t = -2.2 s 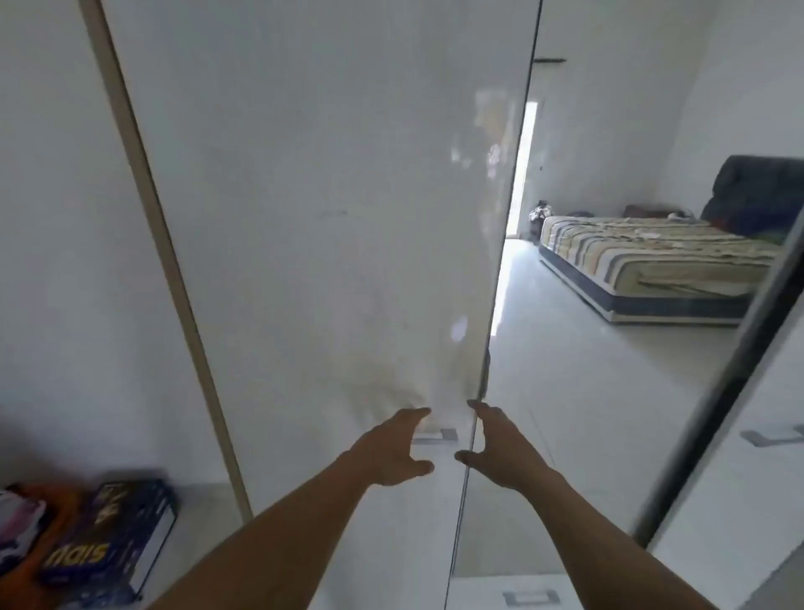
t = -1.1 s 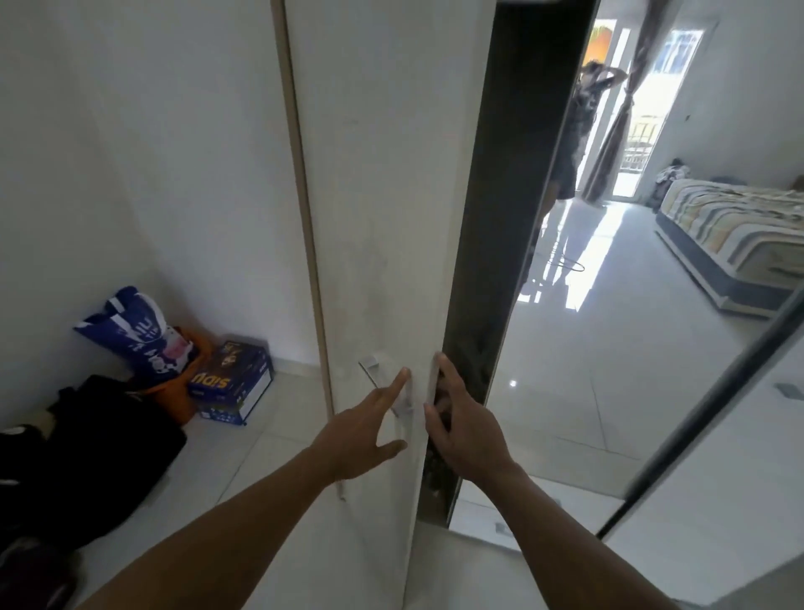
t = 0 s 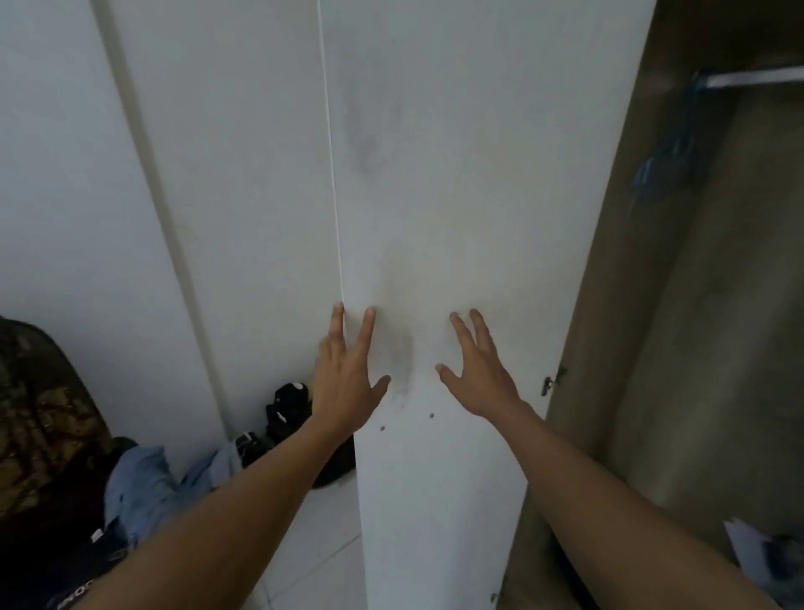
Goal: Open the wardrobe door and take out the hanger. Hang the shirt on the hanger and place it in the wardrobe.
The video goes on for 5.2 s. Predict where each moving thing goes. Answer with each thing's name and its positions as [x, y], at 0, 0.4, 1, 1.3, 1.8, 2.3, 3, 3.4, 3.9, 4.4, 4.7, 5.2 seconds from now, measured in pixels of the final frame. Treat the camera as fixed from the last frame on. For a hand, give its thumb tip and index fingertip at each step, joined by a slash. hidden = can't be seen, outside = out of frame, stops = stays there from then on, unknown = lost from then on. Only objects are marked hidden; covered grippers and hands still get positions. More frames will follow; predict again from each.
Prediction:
white wardrobe door: [459, 277] [456, 272] [517, 83] [517, 83] [517, 83] [517, 83] [517, 83] [517, 83] [517, 83] [517, 83] [517, 83] hidden
blue plastic hanger: [670, 157] [670, 157] [670, 157] [670, 157] [691, 156] [693, 151] [701, 145] [645, 200] [516, 248] [49, 328] outside outside
left hand: [391, 377]/[367, 307] [407, 357]/[384, 302] [660, 221]/[674, 144] [700, 181]/[720, 108] [693, 188]/[712, 107] [675, 178]/[705, 101] [675, 176]/[707, 90] [640, 248]/[656, 150] [523, 331]/[534, 191] [27, 515]/outside outside outside
right hand: [438, 363]/[454, 314] [449, 360]/[459, 309] [655, 249]/[701, 190] [668, 224]/[706, 167] [672, 181]/[715, 120] [676, 191]/[712, 112] [673, 193]/[718, 112] [638, 253]/[664, 154] [531, 318]/[555, 172] [97, 454]/[43, 179] outside outside

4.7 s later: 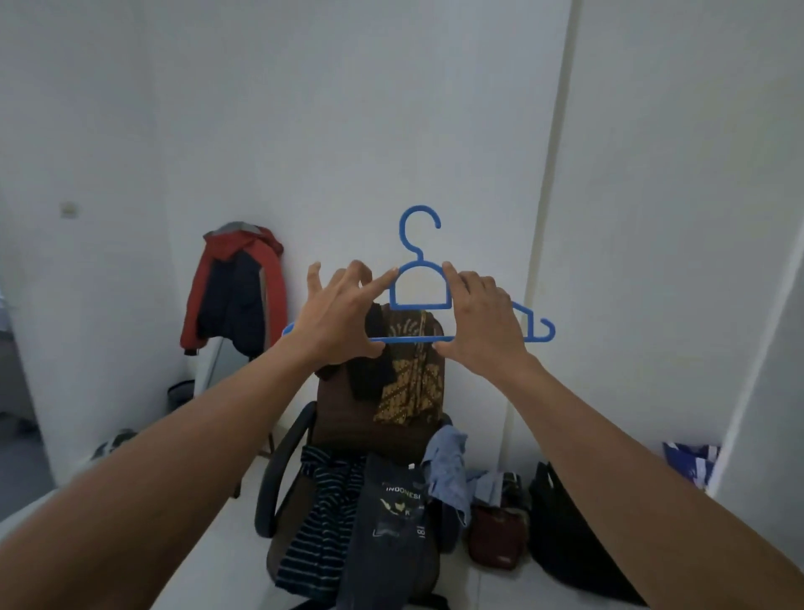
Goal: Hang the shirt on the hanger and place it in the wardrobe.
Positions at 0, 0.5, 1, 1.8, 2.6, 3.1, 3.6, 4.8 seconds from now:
blue plastic hanger: [420, 299] [365, 351] [403, 333] [440, 289] [437, 288] [439, 289] [443, 287] [436, 277]
brown batik shirt: [410, 371] [410, 371] [410, 371] [410, 361] [408, 365] [408, 366] [407, 366] [407, 332]
left hand: [387, 343]/[395, 266] [346, 385]/[348, 329] [391, 351]/[391, 317] [406, 320]/[410, 305] [421, 325]/[418, 311] [410, 324]/[400, 317] [416, 313]/[408, 306] [392, 274]/[397, 266]
right hand: [431, 343]/[448, 266] [377, 381]/[383, 324] [409, 353]/[414, 318] [438, 307]/[453, 287] [433, 305]/[448, 286] [435, 305]/[451, 288] [438, 305]/[454, 287] [434, 295]/[447, 271]

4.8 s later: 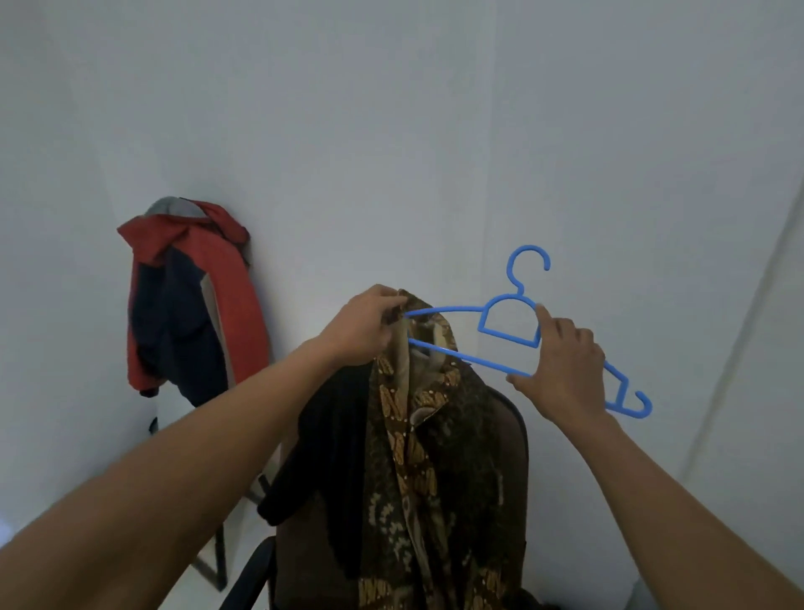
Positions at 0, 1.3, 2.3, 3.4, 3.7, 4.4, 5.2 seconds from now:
blue plastic hanger: [510, 330] outside outside outside hidden hidden hidden
brown batik shirt: [433, 465] outside outside outside outside outside hidden
left hand: [390, 324]/[404, 298] outside outside outside unknown
right hand: [506, 374]/[542, 307] outside outside outside unknown

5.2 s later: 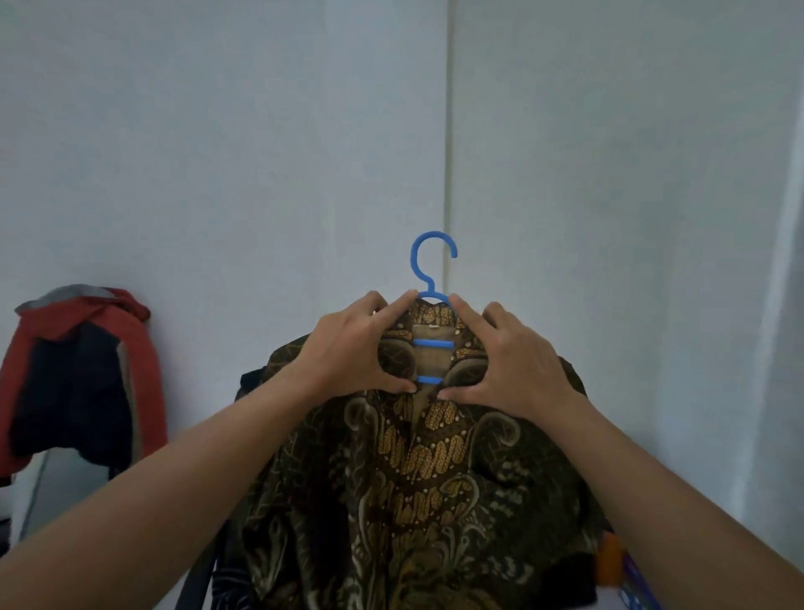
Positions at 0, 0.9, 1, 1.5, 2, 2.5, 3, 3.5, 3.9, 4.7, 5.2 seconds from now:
blue plastic hanger: [433, 337] outside outside outside outside outside outside outside stops
brown batik shirt: [421, 472] hidden hidden hidden outside outside outside outside stops
left hand: [413, 387]/[409, 286] outside outside outside outside outside outside outside outside outside outside
right hand: [437, 395]/[455, 294] outside outside outside outside outside outside outside outside outside outside

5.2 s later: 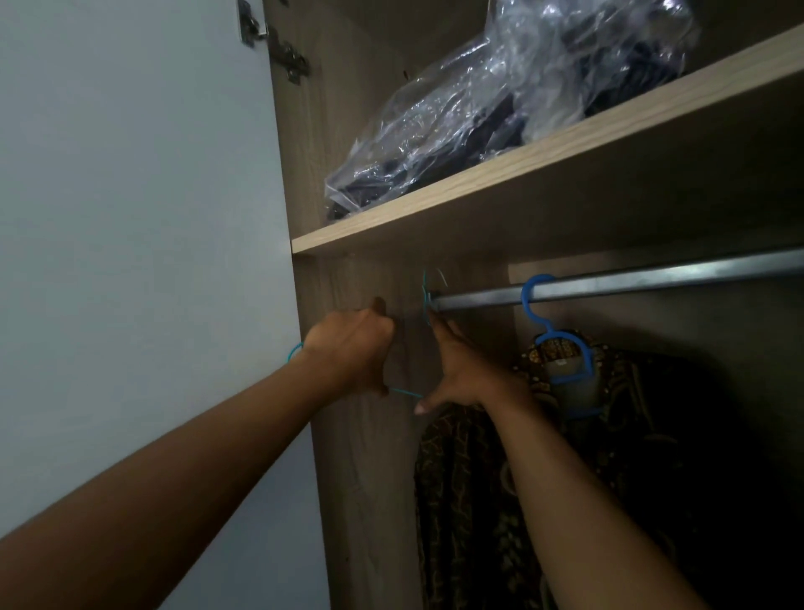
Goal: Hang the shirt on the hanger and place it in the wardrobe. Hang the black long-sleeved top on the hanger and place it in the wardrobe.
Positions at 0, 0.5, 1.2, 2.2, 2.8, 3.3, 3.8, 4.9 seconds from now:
teal wire hanger: [421, 352] [330, 406] hidden hidden hidden hidden outside outside
left hand: [386, 390]/[389, 329] [303, 449]/[308, 361] unknown
right hand: [413, 416]/[429, 302] [337, 467]/[360, 330] unknown

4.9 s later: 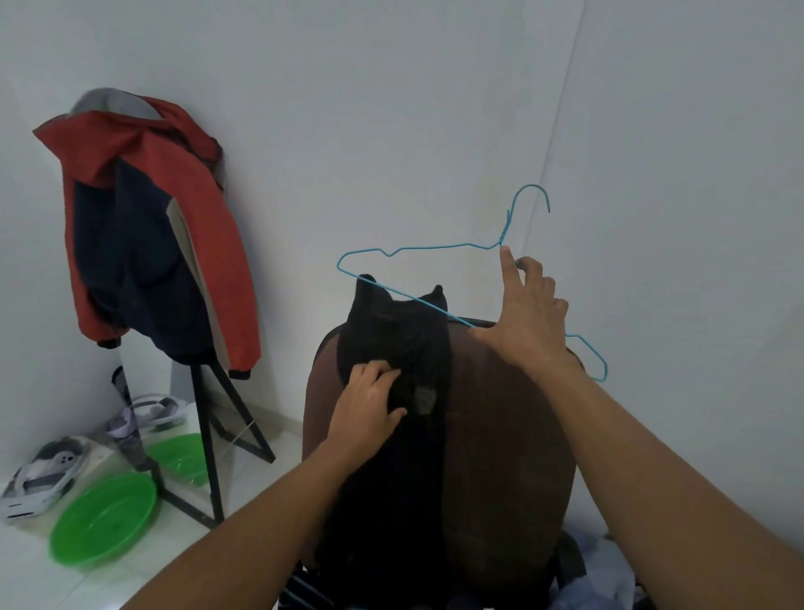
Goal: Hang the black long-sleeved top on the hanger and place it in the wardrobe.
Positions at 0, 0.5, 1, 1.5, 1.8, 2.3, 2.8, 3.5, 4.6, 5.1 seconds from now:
teal wire hanger: [484, 287] [484, 292] [473, 289] [478, 299] [496, 315] [545, 320] outside hidden hidden hidden
black long-sleeved top: [392, 453] [394, 453] [386, 450] [384, 453] [380, 454] [390, 470] hidden hidden hidden hidden
left hand: [408, 407]/[396, 365] [380, 358]/[373, 330] [384, 361]/[367, 324] [361, 331]/[361, 318] [353, 339]/[364, 322] [368, 330]/[405, 307] outside unknown
right hand: [461, 328]/[507, 251] [460, 334]/[507, 257] [448, 331]/[498, 254] [456, 342]/[504, 263] [478, 362]/[522, 275] [532, 389]/[579, 272] unknown

